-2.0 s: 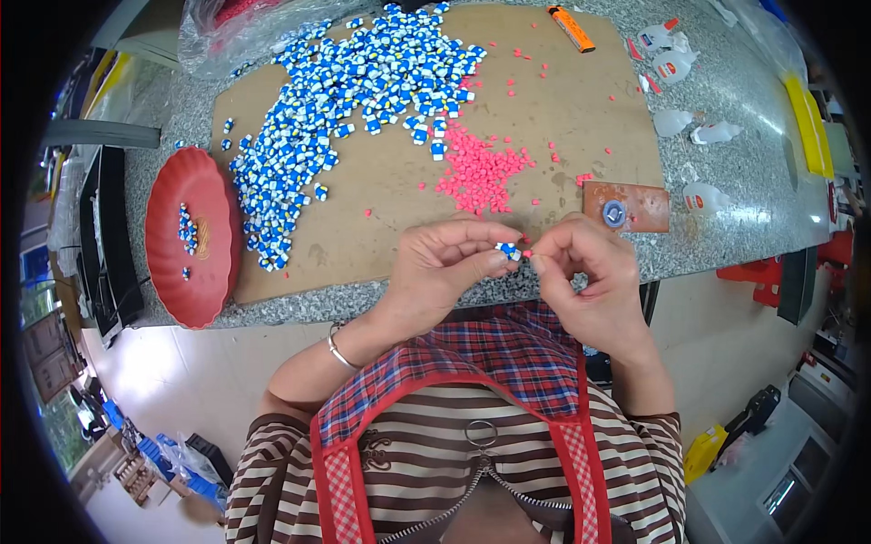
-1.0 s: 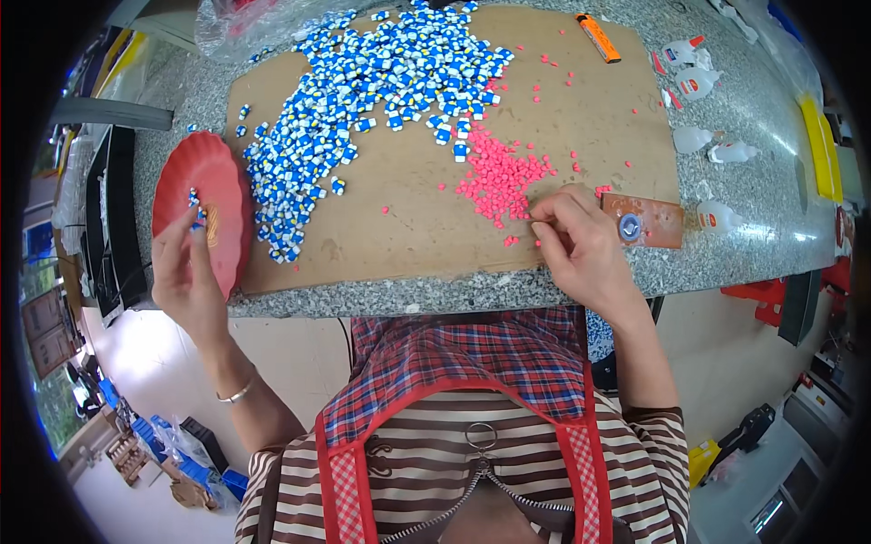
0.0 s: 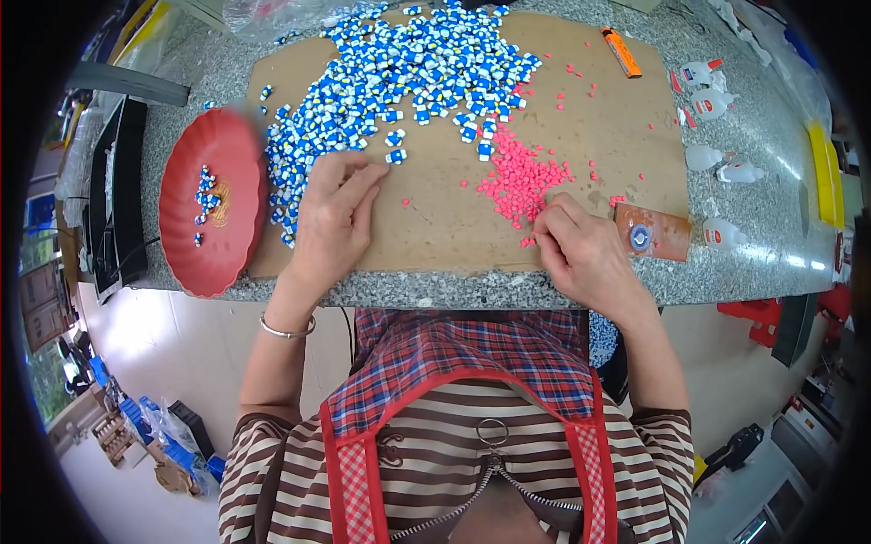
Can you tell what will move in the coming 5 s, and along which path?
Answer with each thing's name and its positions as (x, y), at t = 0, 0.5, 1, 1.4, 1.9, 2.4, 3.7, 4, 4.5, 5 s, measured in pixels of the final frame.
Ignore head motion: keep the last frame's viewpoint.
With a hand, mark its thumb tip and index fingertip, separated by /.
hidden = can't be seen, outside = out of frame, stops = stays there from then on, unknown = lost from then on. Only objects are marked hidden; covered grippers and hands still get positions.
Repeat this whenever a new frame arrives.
small blue and white toy piece: hidden hidden (528, 269) (542, 271) (532, 266) (534, 261) (390, 214) hidden hidden hidden
tiny pink plastic part: hidden (532, 243) (539, 254) (565, 259) (642, 244) (637, 243) (408, 216) hidden hidden hidden
small blue and white toy piece: (396, 156) (396, 156) (396, 156) (396, 156) (396, 156) (396, 156) (396, 156) (396, 156) (442, 189) (489, 224)
tiny pink plastic part: hidden hidden hidden hidden hidden hidden hidden hidden (548, 230) (545, 263)
left hand: (371, 193)/(382, 172) (400, 199)/(421, 178) (528, 255)/(539, 256) (537, 265)/(554, 262) (526, 271)/(545, 256) (526, 267)/(545, 249) (381, 228)/(385, 208) (229, 183)/(224, 160) (423, 190)/(444, 175) (534, 266)/(545, 266)
right hand: (546, 239)/(548, 233) (542, 252)/(549, 247) (552, 261)/(557, 257) (572, 265)/(579, 261) (651, 248)/(655, 252) (649, 249)/(652, 246) (554, 220)/(557, 211) (579, 184)/(584, 181) (557, 241)/(561, 232) (552, 269)/(558, 261)

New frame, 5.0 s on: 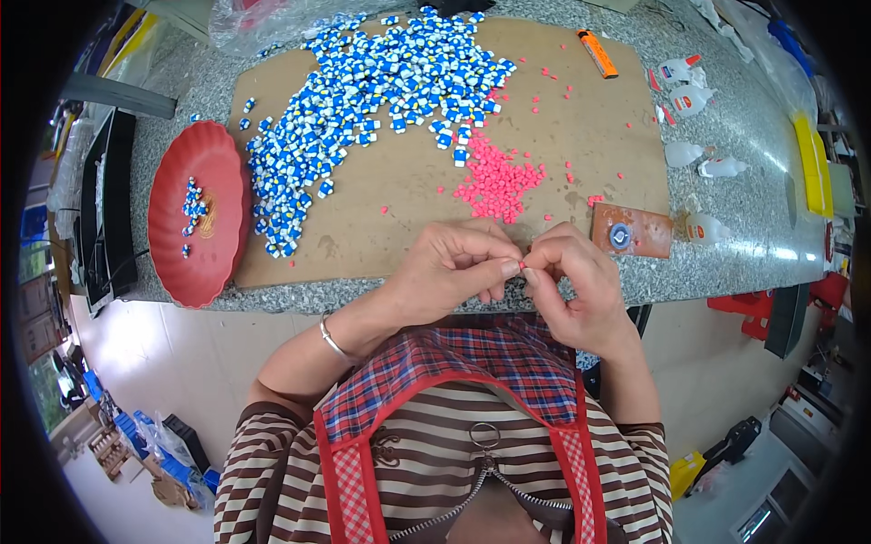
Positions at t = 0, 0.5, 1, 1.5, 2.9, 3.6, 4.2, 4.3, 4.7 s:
small blue and white toy piece: (466, 229) (512, 263) (506, 258) (528, 254) (395, 236) hidden hidden hidden hidden
tiny pink plastic part: (523, 265) (625, 246) (617, 240) (603, 249) (411, 241) hidden hidden hidden hidden
small blue and white toy piece: (460, 156) (460, 156) (460, 156) (460, 156) (460, 156) hidden hidden hidden (502, 269)
left hand: (512, 268)/(523, 268) (510, 272)/(528, 257) (503, 264)/(521, 250) (520, 258)/(536, 240) (385, 254)/(389, 220) (456, 173)/(478, 160) (508, 246)/(517, 248) stops
right hand: (530, 271)/(535, 262) (634, 253)/(639, 252) (627, 246)/(631, 244) (608, 258)/(615, 258) (524, 233)/(528, 228) (543, 199)/(550, 195) (523, 246)/(529, 240) (521, 249)/(523, 245) (521, 256)/(527, 249)

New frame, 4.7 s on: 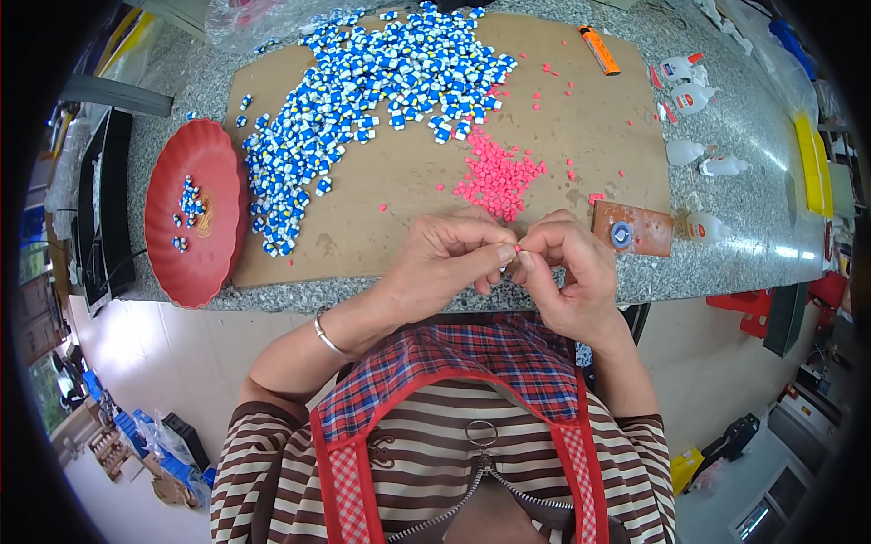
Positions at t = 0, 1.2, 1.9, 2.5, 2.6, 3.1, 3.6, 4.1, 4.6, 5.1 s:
small blue and white toy piece: (502, 268) (498, 254) (506, 254) (505, 255) (507, 256) (481, 260) (319, 254) (197, 253) stops
tiny pink plastic part: (519, 249) (620, 239) (538, 260) (516, 256) (517, 258) (491, 258) hidden hidden hidden hidden
small blue and white toy piece: (442, 133) (442, 133) (442, 133) (442, 133) (442, 133) (442, 133) (442, 133) (429, 163) (416, 195) (440, 231)
left hand: (507, 249)/(521, 248) (497, 267)/(523, 237) (498, 253)/(522, 232) (500, 262)/(513, 241) (502, 263)/(514, 240) (477, 266)/(487, 249) (237, 187)/(236, 164) (434, 152)/(453, 135) (430, 198)/(442, 192) (456, 233)/(474, 229)
right hand: (522, 255)/(528, 248) (630, 245)/(633, 241) (544, 269)/(552, 263) (531, 266)/(534, 258) (528, 267)/(533, 256) (494, 261)/(501, 255) (535, 194)/(537, 188) (543, 223)/(547, 219) (545, 219)/(546, 211) (530, 191)/(537, 189)

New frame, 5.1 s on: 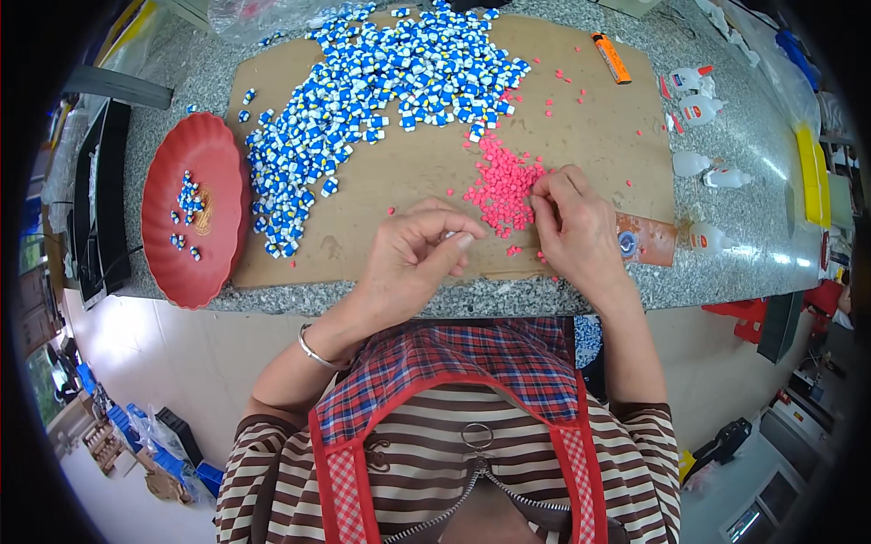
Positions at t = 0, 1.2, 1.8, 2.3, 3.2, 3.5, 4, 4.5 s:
small blue and white toy piece: (449, 237) hidden hidden hidden hidden (531, 276) (518, 262) (525, 261)
tiny pink plastic part: hidden hidden (519, 245) (520, 244) (532, 268) (563, 266) (625, 245) (624, 247)
left hand: (465, 239)/(483, 235) (512, 234)/(523, 239) (510, 246)/(520, 247) (511, 250)/(522, 254) (521, 272)/(532, 275) (528, 269)/(544, 270) (507, 269)/(521, 250) (512, 268)/(529, 250)
right hand: (539, 198)/(546, 196) (528, 251)/(526, 234) (528, 251)/(524, 232) (526, 253)/(517, 233) (537, 274)/(544, 265) (570, 270)/(577, 269) (632, 254)/(637, 253) (632, 255)/(636, 253)

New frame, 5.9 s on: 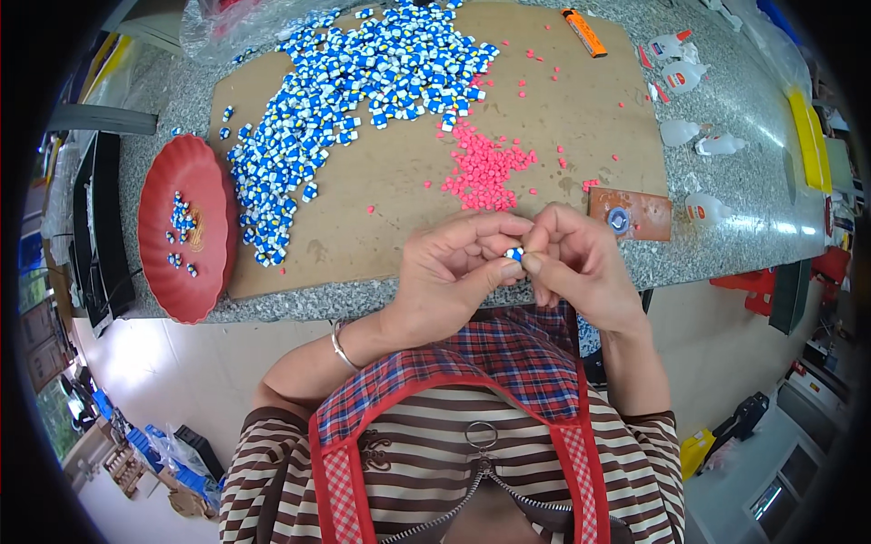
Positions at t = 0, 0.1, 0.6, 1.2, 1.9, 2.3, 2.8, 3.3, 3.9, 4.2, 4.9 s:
small blue and white toy piece: (514, 254) (485, 264) (335, 238) (200, 219) stops
tiny pink plastic part: (524, 256) (496, 267) hidden hidden hidden hidden hidden hidden hidden hidden hidden
small blue and white toy piece: (378, 120) (378, 120) (378, 120) (372, 150) hidden hidden (520, 254) (510, 254) (517, 246) (531, 246) (489, 249)
tiny pink plastic part: hidden hidden hidden hidden (518, 238) (531, 265) (592, 234) (619, 227) (616, 232) (546, 248) (501, 252)
left hand: (513, 264)/(526, 222) (483, 274)/(495, 232) (272, 186)/(268, 166) (374, 162)/(385, 138) (512, 240)/(520, 243) (525, 267)/(528, 275) (520, 260)/(541, 247) (501, 262)/(519, 244) (509, 254)/(522, 230) (523, 255)/(534, 229) (486, 256)/(497, 232)
right hand: (526, 259)/(537, 256) (504, 262)/(512, 260) (536, 195)/(538, 189) (546, 204)/(540, 194) (526, 244)/(531, 237) (539, 270)/(542, 260) (599, 240)/(603, 241) (626, 235)/(631, 235) (618, 241)/(626, 240) (554, 257)/(563, 251) (520, 253)/(523, 244)

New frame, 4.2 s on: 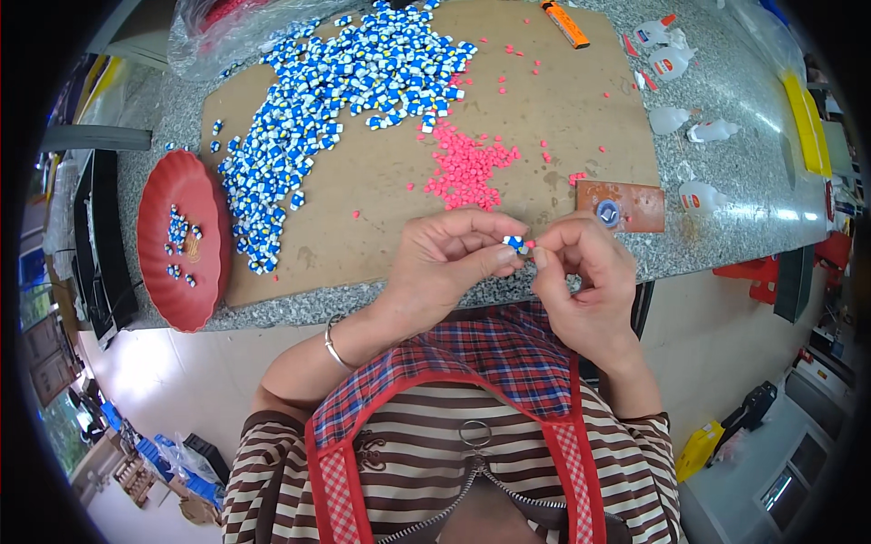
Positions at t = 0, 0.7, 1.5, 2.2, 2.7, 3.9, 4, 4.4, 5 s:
small blue and white toy piece: (514, 243) (473, 248) hidden hidden hidden hidden hidden hidden hidden
tiny pink plastic part: (531, 245) (486, 251) hidden hidden hidden hidden hidden hidden hidden
small blue and white toy piece: hidden hidden (399, 142) hidden hidden hidden hidden hidden (494, 242)
tiny pink plastic part: hidden hidden hidden hidden (490, 224) (482, 243) (488, 242) (494, 238) (548, 230)
left hand: (507, 253)/(518, 226) (471, 255)/(481, 231) (402, 149)/(412, 124) (462, 230)/(483, 225) (485, 228)/(501, 227) (476, 248)/(483, 242) (477, 249)/(484, 242) (485, 245)/(492, 238) (496, 242)/(515, 225)
right hand: (540, 253)/(548, 247) (507, 251)/(508, 241) (531, 206)/(524, 197) (507, 212)/(509, 201) (500, 220)/(502, 212) (495, 248)/(495, 240) (495, 245)/(497, 238) (502, 245)/(504, 237) (555, 238)/(560, 234)

